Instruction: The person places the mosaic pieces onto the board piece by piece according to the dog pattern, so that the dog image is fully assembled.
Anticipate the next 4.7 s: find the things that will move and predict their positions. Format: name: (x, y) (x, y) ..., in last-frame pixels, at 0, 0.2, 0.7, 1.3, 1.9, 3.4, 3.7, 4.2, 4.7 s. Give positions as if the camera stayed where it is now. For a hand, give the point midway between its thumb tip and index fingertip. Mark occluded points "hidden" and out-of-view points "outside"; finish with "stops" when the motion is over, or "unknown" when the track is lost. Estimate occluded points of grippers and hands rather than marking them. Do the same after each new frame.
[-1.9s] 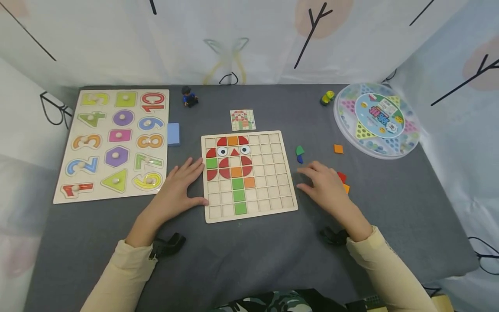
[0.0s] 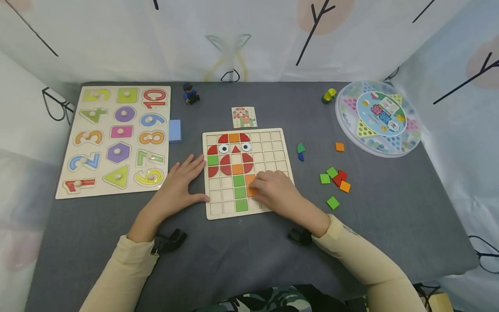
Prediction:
orange square tile: (345, 186) (345, 186) (345, 186) (344, 186) (283, 181) (261, 178) stops
orange square tile: (340, 146) (340, 146) (340, 146) (340, 146) (340, 146) (338, 147) (335, 147) (274, 180) (263, 189)
right hand: (247, 194) (251, 191) (330, 179) (340, 188) (278, 184) (332, 146) (329, 148) (268, 181) (255, 192)

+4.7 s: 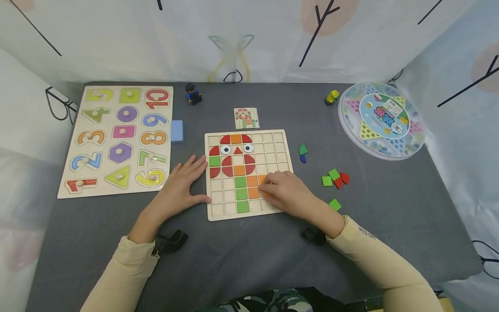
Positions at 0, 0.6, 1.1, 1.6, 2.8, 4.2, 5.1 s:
teal quarter-circle tile: (302, 150) (302, 150) (302, 150) (305, 150) (313, 154) (275, 177) (275, 179)
right hand: (257, 194) (257, 196) (297, 154) (298, 151) (307, 157) (268, 179) (318, 166)

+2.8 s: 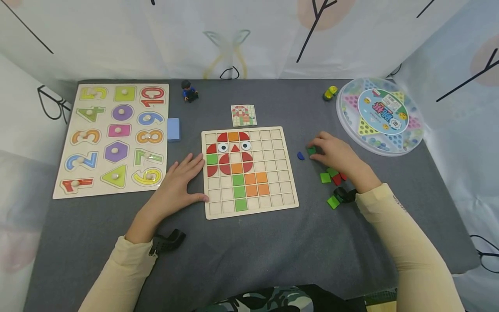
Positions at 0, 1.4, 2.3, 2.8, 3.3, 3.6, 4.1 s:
teal quarter-circle tile: (311, 151) (273, 175) stops
green square tile: (332, 172) (332, 172) (332, 171) (332, 171) (331, 166) (291, 178) (274, 187)
right hand: (305, 154) (266, 177) (316, 163) (328, 172) (324, 167) (286, 178) (268, 190)

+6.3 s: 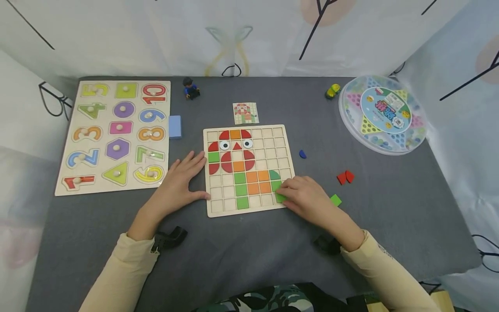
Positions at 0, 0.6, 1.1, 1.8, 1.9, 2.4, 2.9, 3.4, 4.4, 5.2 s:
red quarter-circle tile: (350, 176) (350, 176) (350, 176) (350, 176) (350, 176) (349, 174) (349, 174) (349, 173) (301, 146) (258, 138)
right hand: (276, 199) (272, 201) (271, 202) (336, 174) (343, 173) (346, 176) (345, 174) (342, 174) (294, 147) (251, 139)

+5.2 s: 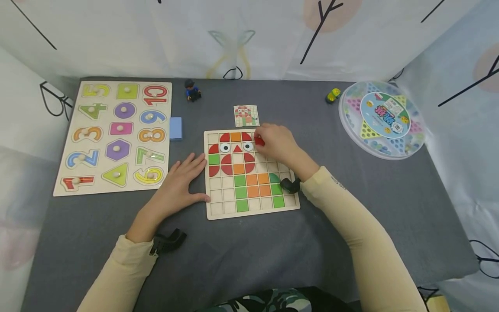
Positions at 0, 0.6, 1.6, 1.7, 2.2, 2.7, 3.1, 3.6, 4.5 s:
green square tile: (335, 204) (335, 204) (335, 204) (335, 204) (335, 204) (335, 205) (306, 183) (263, 156) (260, 156)
right hand: (252, 141) (253, 143) (259, 145) (268, 143) (323, 176) (330, 209) (300, 185) (257, 157) (257, 157)

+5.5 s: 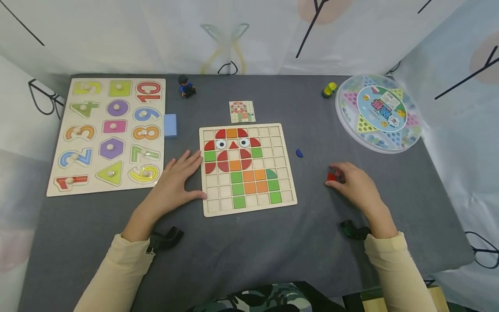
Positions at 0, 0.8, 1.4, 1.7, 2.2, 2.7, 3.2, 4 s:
red quarter-circle tile: (331, 177) (326, 176) (291, 167) (261, 162) stops
small blue semicircle tile: (299, 153) (299, 153) (299, 153) (299, 153) (299, 153) (299, 153) (298, 152) (287, 168)
right hand: (324, 177) (322, 180) (288, 172) (259, 165) (255, 163) (300, 154) (294, 154) (282, 169)

